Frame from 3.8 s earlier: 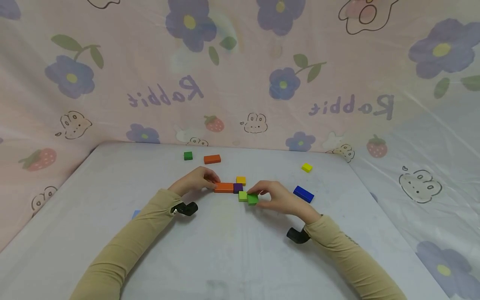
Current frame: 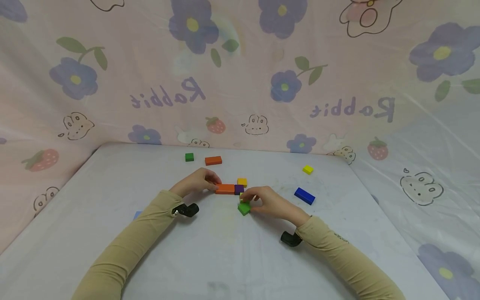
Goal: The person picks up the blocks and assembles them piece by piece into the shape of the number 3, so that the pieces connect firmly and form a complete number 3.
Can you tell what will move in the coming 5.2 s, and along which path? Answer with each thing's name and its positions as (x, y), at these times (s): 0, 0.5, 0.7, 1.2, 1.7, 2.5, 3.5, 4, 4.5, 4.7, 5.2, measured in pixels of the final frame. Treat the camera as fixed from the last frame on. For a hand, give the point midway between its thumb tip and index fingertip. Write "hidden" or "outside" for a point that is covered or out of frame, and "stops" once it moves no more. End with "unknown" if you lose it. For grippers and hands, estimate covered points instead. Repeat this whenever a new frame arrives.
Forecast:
dark blue rectangular block: (305, 196) (305, 196) (305, 196) (305, 196) (305, 196) (304, 196) (304, 195) (302, 192) (290, 191) (283, 192) (262, 196)
right hand: (247, 206) (247, 205) (251, 201) (271, 187) (295, 182) (305, 192) (305, 194) (303, 192) (289, 191) (282, 192) (260, 197)

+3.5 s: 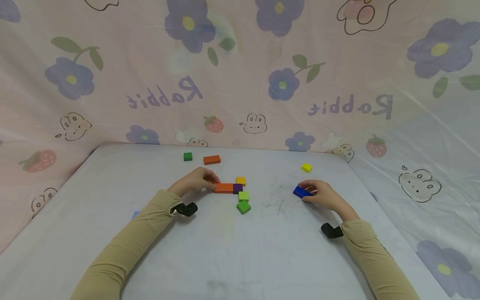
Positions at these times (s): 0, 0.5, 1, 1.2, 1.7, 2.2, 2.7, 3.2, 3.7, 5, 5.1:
dark blue rectangular block: (303, 193) (301, 191) (288, 189) (282, 190) (260, 195) (240, 203) (231, 210) (230, 213) stops
right hand: (303, 193) (302, 191) (288, 190) (281, 191) (259, 196) (239, 205) (229, 212) (228, 215) (228, 217) (236, 214) (236, 214)

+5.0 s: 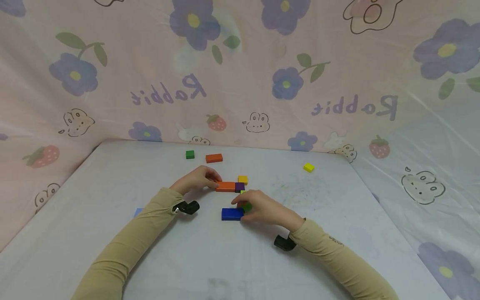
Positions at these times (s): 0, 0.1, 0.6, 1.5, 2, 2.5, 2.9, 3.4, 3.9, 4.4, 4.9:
light blue square block: (139, 212) (139, 212) (139, 212) (139, 212) (139, 212) (139, 212) (139, 212) (139, 212) (143, 215) (155, 204) (173, 202)
left hand: (221, 184) (221, 185) (221, 184) (222, 181) (203, 165) (171, 180) (150, 206) (144, 217) (143, 217) (156, 206) (173, 204)

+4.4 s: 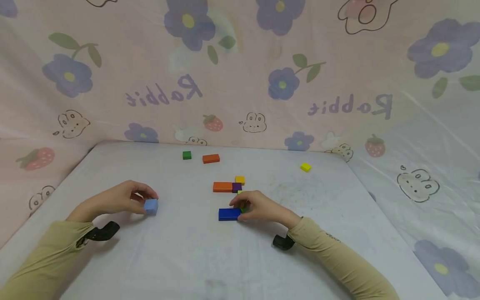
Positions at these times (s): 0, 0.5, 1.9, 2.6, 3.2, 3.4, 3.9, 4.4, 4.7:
light blue square block: (151, 205) (168, 203) (208, 209) (212, 212) stops
left hand: (152, 207) (170, 205) (210, 210) (215, 214) (215, 215) (215, 214) (211, 205) stops

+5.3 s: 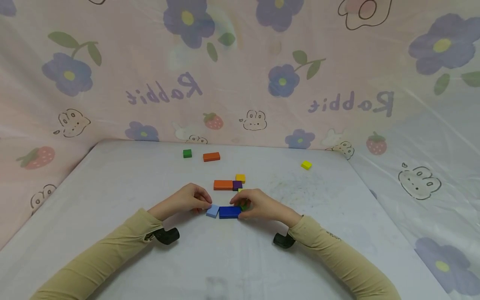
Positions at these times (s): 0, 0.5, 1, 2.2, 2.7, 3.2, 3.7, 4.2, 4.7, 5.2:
yellow square block: (306, 165) (306, 165) hidden (305, 165) (306, 164) (305, 165) (301, 163) (287, 155) (265, 153) (251, 155)
right hand: (236, 212) (242, 190) (276, 149) (308, 157) (309, 162) (308, 164) (304, 162) (288, 154) (266, 152) (251, 155)

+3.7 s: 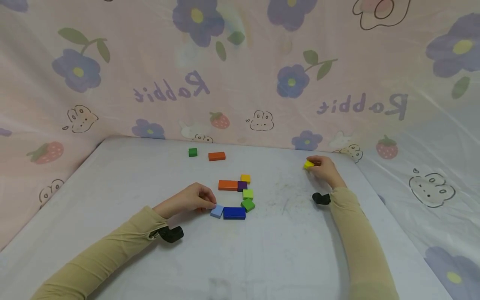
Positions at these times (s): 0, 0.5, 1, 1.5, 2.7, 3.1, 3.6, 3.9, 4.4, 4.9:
yellow square block: (308, 165) (294, 156) (272, 154) (257, 156) (243, 168) stops
right hand: (311, 164) (295, 156) (273, 153) (257, 155) (242, 168) stops

